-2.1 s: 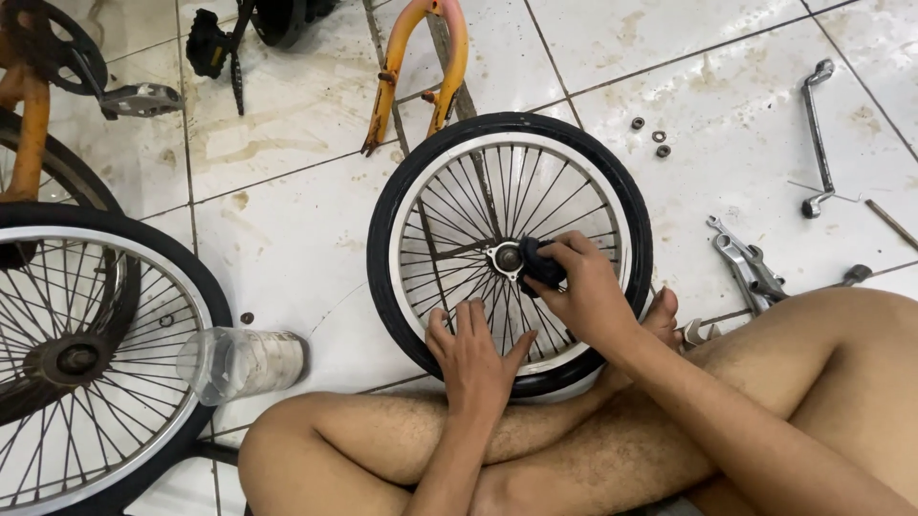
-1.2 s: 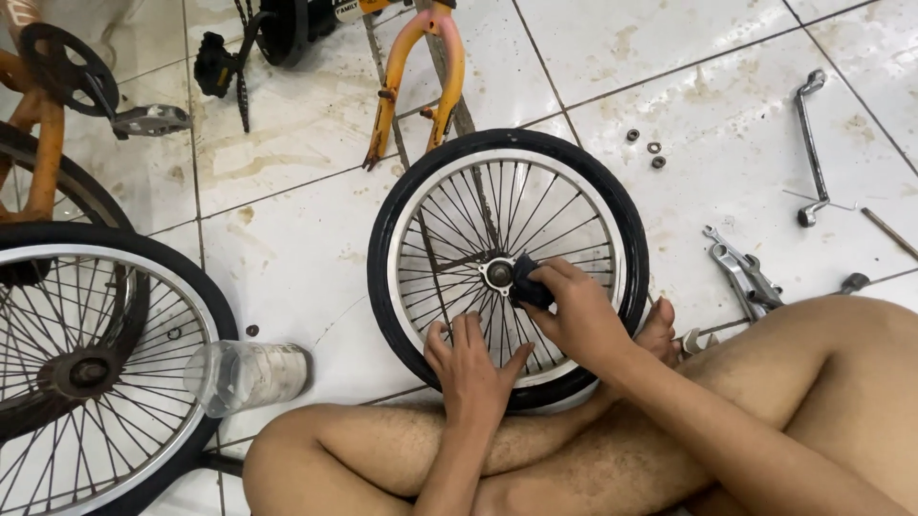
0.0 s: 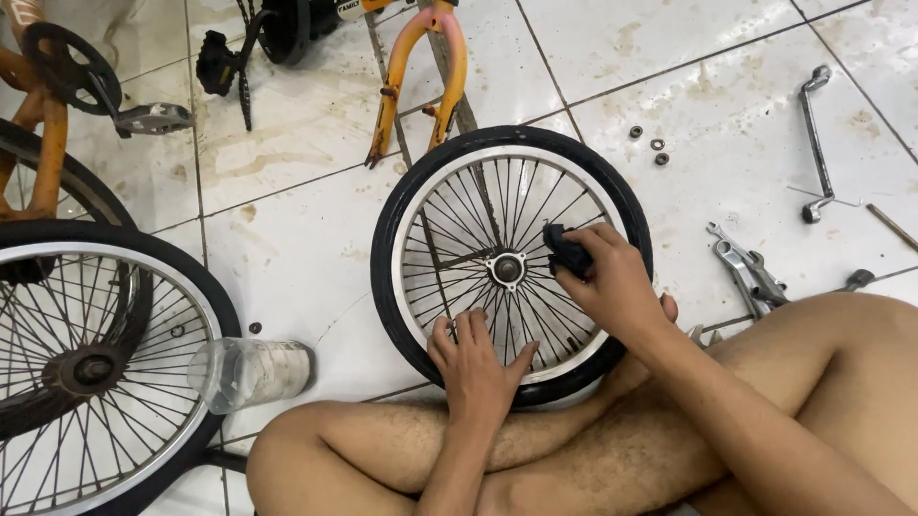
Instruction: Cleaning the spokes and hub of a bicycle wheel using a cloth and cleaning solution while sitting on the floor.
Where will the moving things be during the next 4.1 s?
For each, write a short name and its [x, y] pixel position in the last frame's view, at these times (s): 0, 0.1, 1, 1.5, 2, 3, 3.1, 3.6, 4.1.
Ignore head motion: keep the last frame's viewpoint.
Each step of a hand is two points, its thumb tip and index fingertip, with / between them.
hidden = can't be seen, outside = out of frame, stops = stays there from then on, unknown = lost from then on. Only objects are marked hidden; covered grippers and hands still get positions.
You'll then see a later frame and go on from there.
small black cleaning cloth: [568, 252] [552, 264] [532, 309] [517, 277] [522, 264] [537, 269] [534, 295] [528, 315] [527, 294]
left hand: [541, 341]/[484, 316] [543, 341]/[486, 317] [518, 344]/[459, 281] [517, 342]/[465, 288] [523, 342]/[475, 300] [522, 341]/[478, 295] [521, 342]/[477, 293] [503, 310]/[482, 275] [497, 301]/[492, 267]
right hand: [561, 286]/[557, 254] [557, 295]/[552, 260] [537, 331]/[531, 299] [519, 298]/[512, 268] [523, 285]/[519, 254] [531, 297]/[523, 266] [529, 321]/[520, 294] [525, 332]/[520, 305] [520, 323]/[513, 299]

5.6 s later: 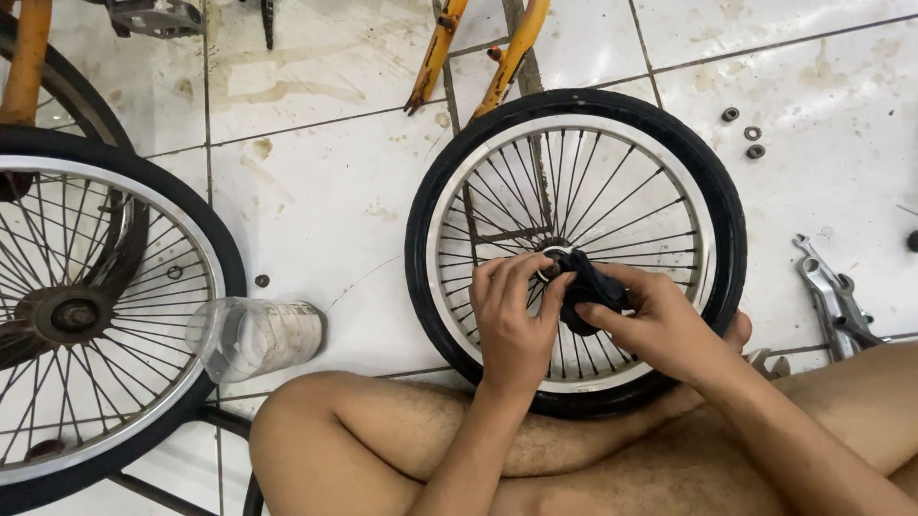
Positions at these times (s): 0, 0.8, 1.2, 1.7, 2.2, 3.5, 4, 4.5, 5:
small black cleaning cloth: [591, 292] [587, 291] [605, 279] [615, 281] [601, 285] [592, 293] [624, 271] [613, 286] [602, 289]
left hand: [568, 270]/[553, 255] [557, 268]/[551, 267] [565, 280]/[549, 268] [570, 275]/[550, 257] [559, 273]/[566, 260] [562, 276]/[561, 263] [560, 280]/[560, 270] [538, 311]/[470, 230] [545, 336]/[494, 268]
right hand: [592, 315]/[578, 279] [589, 316]/[578, 280] [604, 297]/[596, 258] [612, 297]/[608, 259] [603, 306]/[595, 266] [582, 311]/[576, 266] [630, 288]/[613, 250] [624, 305]/[599, 269] [600, 316]/[588, 274]

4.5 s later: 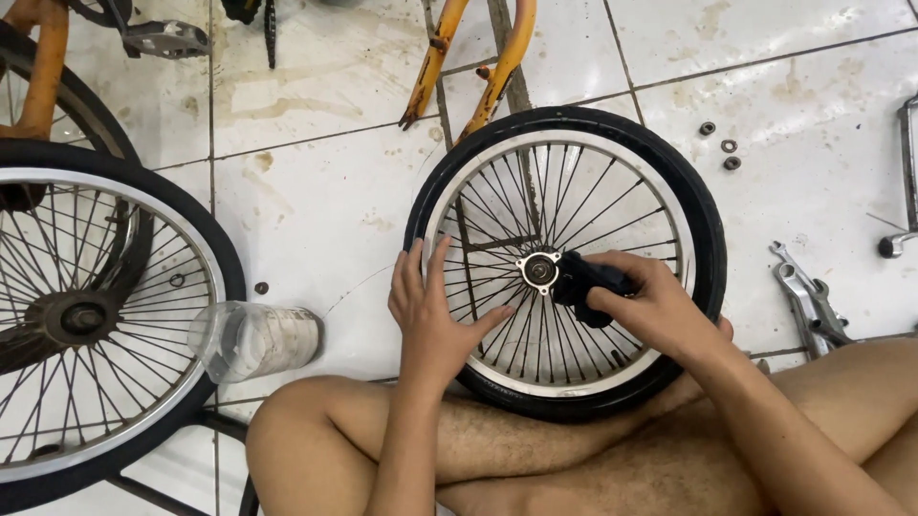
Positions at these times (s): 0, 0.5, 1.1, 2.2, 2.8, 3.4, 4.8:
small black cleaning cloth: [587, 285] [577, 289] [576, 292] [593, 277] [585, 286] [589, 259] [540, 265]
small bicycle wheel with white rim and black tire: [561, 265] [557, 269] [529, 268] [538, 264] [544, 263] [538, 267] [529, 267]
left hand: [518, 310]/[453, 235] [525, 335]/[478, 272] [531, 327]/[478, 288] [533, 323]/[482, 285] [547, 308]/[495, 264] [547, 287]/[538, 258] [537, 289]/[523, 268]
right hand: [597, 303]/[574, 270] [576, 315]/[564, 275] [578, 322]/[565, 288] [584, 296]/[572, 261] [584, 301]/[574, 260] [592, 283]/[569, 253] [580, 255]/[545, 280]

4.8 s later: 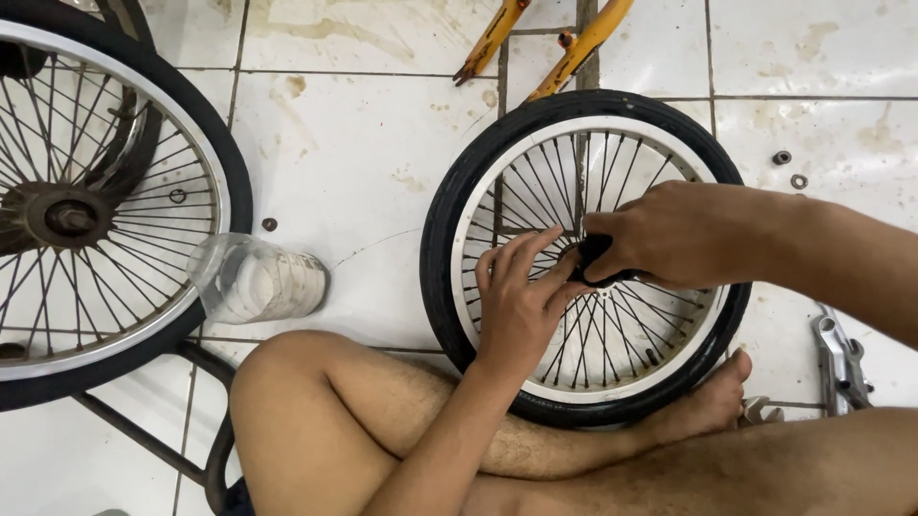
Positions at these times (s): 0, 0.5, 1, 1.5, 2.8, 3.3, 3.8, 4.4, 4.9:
small black cleaning cloth: [597, 261] [662, 315] [636, 304] [620, 318] [658, 300] [653, 300] [641, 304] [620, 312] [609, 311]
left hand: [587, 286]/[577, 259] [590, 291]/[583, 249] [590, 287]/[589, 249] [586, 286]/[587, 254] [623, 294]/[602, 273] [602, 283]/[601, 268] [597, 274]/[579, 270] [591, 281]/[592, 261] [581, 278]/[576, 267]
right hand: [648, 261]/[597, 278] [659, 349]/[655, 292] [633, 340]/[618, 292] [609, 341]/[601, 296] [658, 325]/[648, 282] [653, 324]/[644, 279] [627, 329]/[622, 282] [616, 338]/[612, 283] [610, 336]/[603, 283]

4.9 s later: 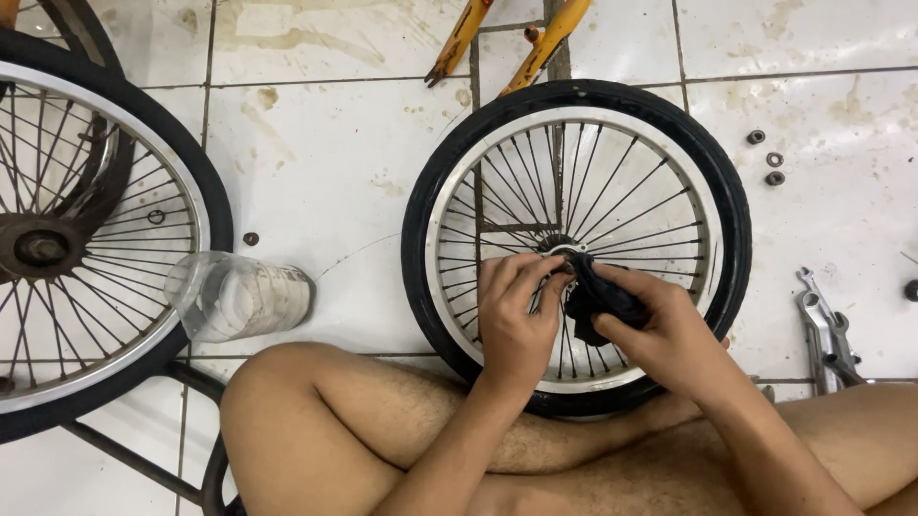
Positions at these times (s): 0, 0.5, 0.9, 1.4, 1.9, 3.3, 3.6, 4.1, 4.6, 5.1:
small black cleaning cloth: [600, 301] [601, 261] [596, 267] [616, 271] [642, 339] [658, 323] [635, 320] [629, 298] [621, 306] [638, 307]
small bicycle wheel with white rim and black tire: [575, 251] [577, 249] [576, 255] [580, 260] [591, 253] [593, 262] [593, 259] [564, 255] [561, 258] [556, 260]
left hand: [569, 270]/[562, 259] [563, 269]/[566, 261] [567, 271]/[546, 255] [575, 281]/[553, 259] [561, 317]/[548, 238] [534, 342]/[503, 267] [549, 350]/[512, 285] [548, 337]/[501, 293] [535, 305]/[489, 279] [530, 317]/[466, 246]
right hand: [601, 326]/[591, 273] [598, 285]/[577, 250] [598, 287]/[572, 254] [627, 282]/[599, 240] [653, 371]/[634, 309] [651, 360]/[644, 291] [635, 355]/[622, 289] [616, 337]/[605, 274] [613, 344]/[604, 288] [625, 344]/[625, 282]

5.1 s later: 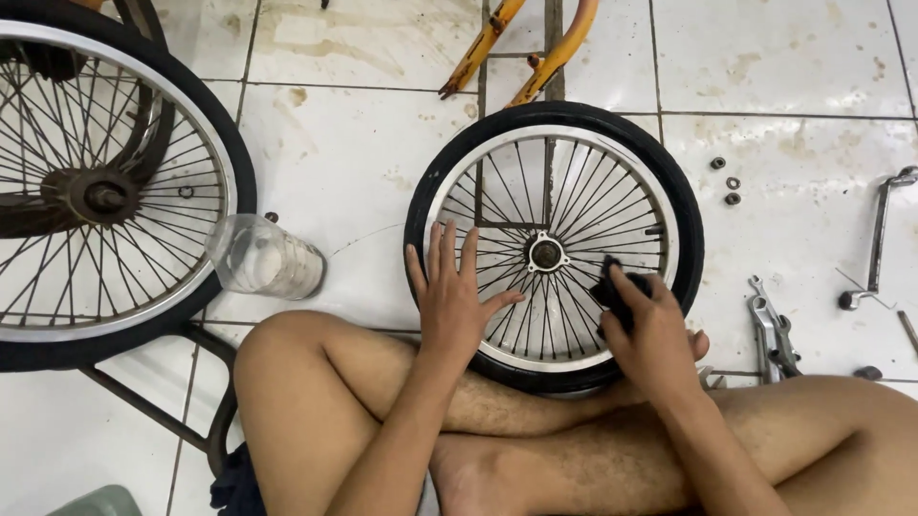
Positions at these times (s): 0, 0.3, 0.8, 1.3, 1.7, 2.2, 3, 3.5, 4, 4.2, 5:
small black cleaning cloth: [620, 294] [613, 303] [631, 293] [618, 295] [606, 312] [646, 275] [651, 276] [670, 290] [679, 266] [651, 312] [678, 277]
small bicycle wheel with white rim and black tire: [552, 248] [554, 250] [554, 251] [565, 240] [574, 241] [580, 236] [577, 241] [565, 243] [570, 236] stops
left hand: [527, 297]/[475, 232] [527, 298]/[477, 233] [527, 298]/[477, 235] [552, 295]/[492, 246] [542, 268]/[512, 211] [569, 273]/[525, 228] [578, 286]/[524, 234] [555, 298]/[527, 233] [530, 284]/[542, 213] [530, 281]/[556, 229] [578, 307]/[555, 226]
right hand: [607, 326]/[610, 272] [604, 331]/[601, 280] [618, 327]/[621, 275] [611, 332]/[604, 277] [603, 345]/[590, 293] [640, 304]/[648, 249] [638, 310]/[644, 255] [674, 307]/[663, 264] [669, 297]/[676, 268] [658, 331]/[658, 298] [670, 314]/[683, 271]

